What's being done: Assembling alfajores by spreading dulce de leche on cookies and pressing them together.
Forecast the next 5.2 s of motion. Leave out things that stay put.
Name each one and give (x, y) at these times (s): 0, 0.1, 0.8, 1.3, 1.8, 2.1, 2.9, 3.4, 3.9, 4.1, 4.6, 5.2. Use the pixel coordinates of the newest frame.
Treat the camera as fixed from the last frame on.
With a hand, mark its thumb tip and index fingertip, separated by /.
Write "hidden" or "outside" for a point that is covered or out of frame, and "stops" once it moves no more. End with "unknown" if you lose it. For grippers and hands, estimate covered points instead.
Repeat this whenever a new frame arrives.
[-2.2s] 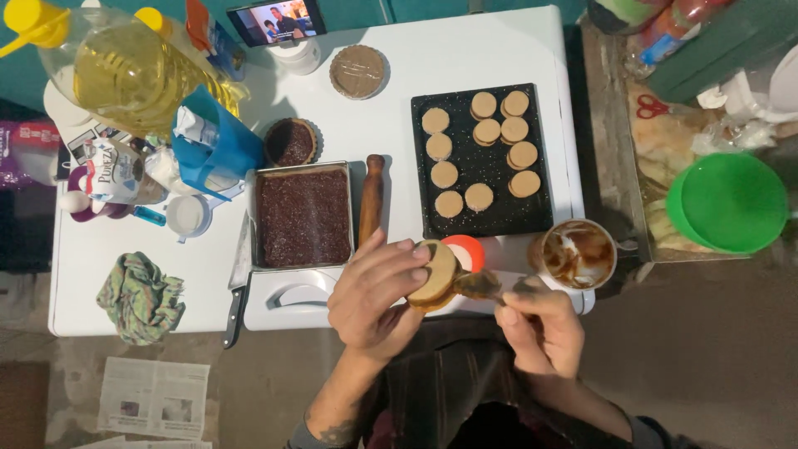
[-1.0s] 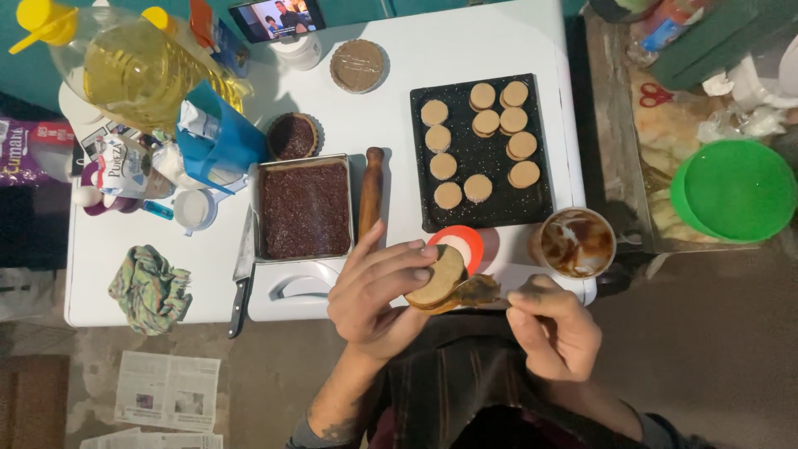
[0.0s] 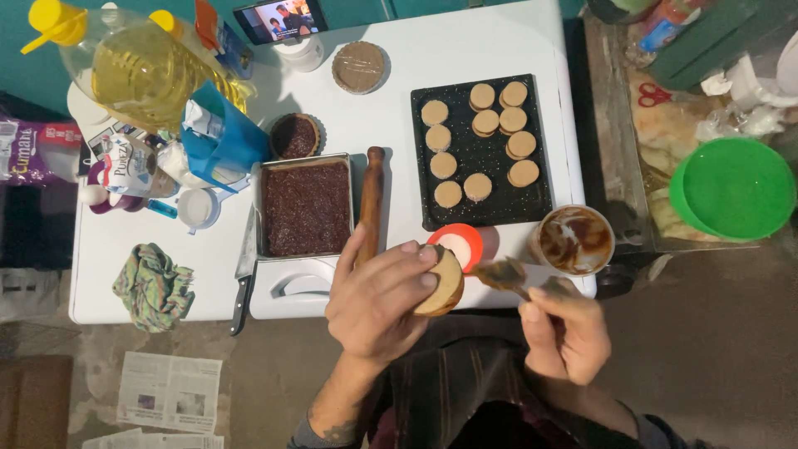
round tan alfajor sandwich cookie: (438, 282) (438, 277) (446, 303) (412, 279) (426, 226) (430, 250) (454, 260) (423, 253) (432, 256) (432, 253) (442, 248) (443, 250)
metal spoon: (517, 287) (513, 316) (511, 288) (506, 288) (500, 241) (494, 252) (480, 296) (542, 274) (529, 277) (530, 278) (507, 293) (493, 303)
left hand: (440, 276)/(426, 278) (443, 275)/(431, 277) (452, 306)/(439, 307) (442, 308)/(396, 262) (424, 235)/(427, 214) (447, 264)/(411, 238) (461, 276)/(434, 251) (438, 269)/(405, 239) (449, 267)/(415, 245) (448, 266)/(413, 244) (451, 261)/(422, 242) (453, 267)/(422, 241)
right hand: (529, 309)/(539, 293) (534, 322)/(546, 306) (520, 310)/(538, 297) (525, 313)/(527, 292) (521, 272)/(509, 261) (516, 285)/(508, 276) (513, 318)/(518, 300) (565, 307)/(554, 296) (554, 311)/(550, 294) (554, 307)/(550, 291) (535, 314)/(535, 296) (519, 314)/(526, 298)

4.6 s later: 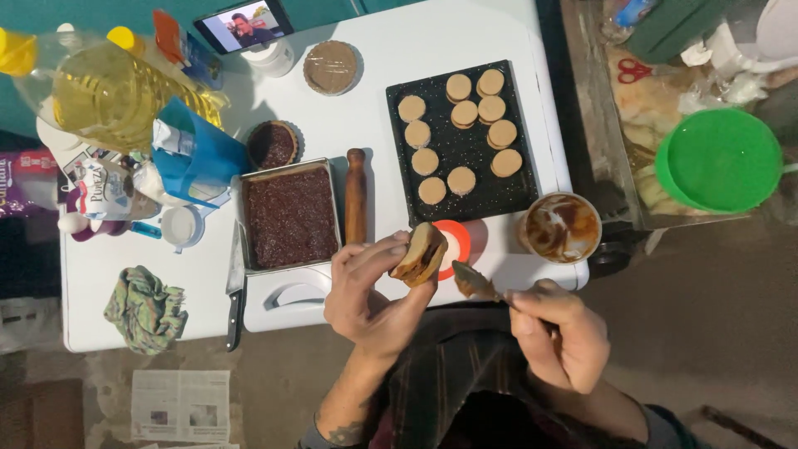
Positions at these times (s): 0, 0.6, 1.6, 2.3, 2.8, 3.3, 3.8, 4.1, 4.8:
round tan alfajor sandwich cookie: (420, 254) (422, 257) (418, 269) (389, 283) (376, 230) (373, 238) (378, 251) (387, 252) (440, 237)
metal spoon: (493, 293) (479, 306) (489, 289) (471, 272) (494, 260) (598, 232) (562, 229) (580, 218) (561, 216)
left hand: (432, 266)/(398, 251) (434, 272)/(398, 250) (434, 280)/(396, 263) (406, 295)/(367, 266) (365, 242)/(380, 216) (371, 244)/(368, 223) (374, 255)/(364, 237) (388, 255)/(377, 238) (416, 263)/(394, 241)
right hand: (522, 312)/(520, 295) (506, 314)/(510, 298) (511, 295)/(523, 279) (500, 293)/(498, 278) (523, 281)/(515, 275) (618, 240)/(625, 236) (565, 233)/(568, 226) (586, 220)/(600, 209) (445, 252)/(450, 232)

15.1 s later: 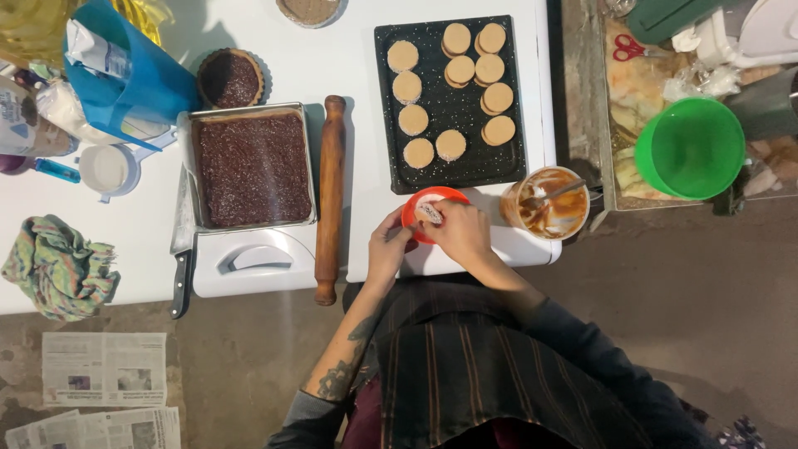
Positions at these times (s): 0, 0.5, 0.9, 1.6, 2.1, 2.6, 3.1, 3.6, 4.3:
round tan alfajor sandwich cookie: (428, 215) (429, 214) (447, 210) (433, 212) (433, 211) (451, 157) (454, 114) (449, 123) (455, 121)
left hand: (410, 227)/(409, 208) (412, 227)/(410, 209) (409, 230)/(408, 211) (409, 224)/(409, 209) (408, 224)/(409, 209) (401, 219)/(404, 210) (392, 214)/(397, 204) stops
right hand: (425, 222)/(432, 208) (424, 224)/(432, 213) (462, 211)/(461, 209) (441, 209)/(445, 211) (438, 205)/(440, 207) (462, 161)/(463, 167) (455, 111)/(469, 120) (452, 123)/(462, 127) (436, 170)/(464, 187)

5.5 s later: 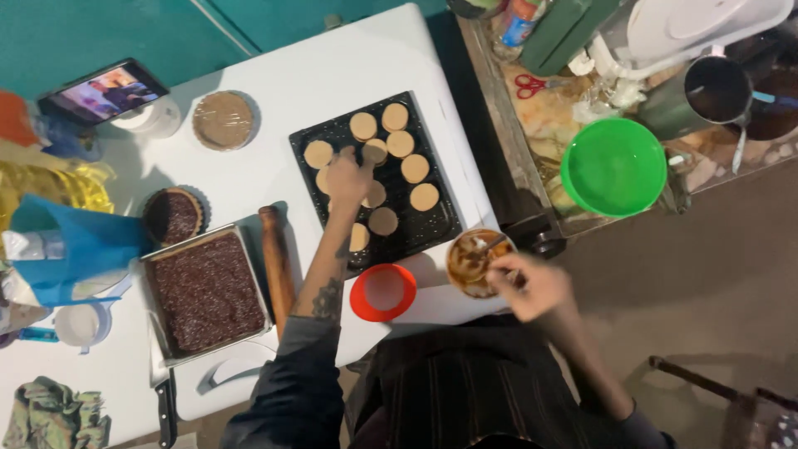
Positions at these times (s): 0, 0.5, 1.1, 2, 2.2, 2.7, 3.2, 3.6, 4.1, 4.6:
metal spoon: (487, 248) (492, 246) (508, 270) (481, 261) (502, 265) (518, 235) (520, 229) (515, 235) (531, 232) (462, 250)
round tan alfajor sandwich cookie: (375, 151) (375, 151) (375, 151) (375, 151) (375, 151) (375, 151) (375, 151) (379, 164) (375, 183) (379, 265)
left hand: (368, 157)/(351, 147) (451, 298)/(455, 241) (502, 297)/(463, 238) (507, 295)/(457, 246) (506, 301)/(450, 242) (393, 239)/(369, 209) (381, 162)/(356, 161) (390, 170)/(356, 156) (387, 185)/(369, 173) (397, 269)/(374, 248)
right hand: (490, 275)/(493, 264) (499, 251)/(503, 244) (519, 284)/(520, 277) (492, 274)/(495, 273) (521, 259)/(524, 262) (558, 251)/(547, 256) (540, 267)/(526, 261) (537, 268)/(523, 263) (546, 242)/(536, 254) (487, 265)/(468, 253)

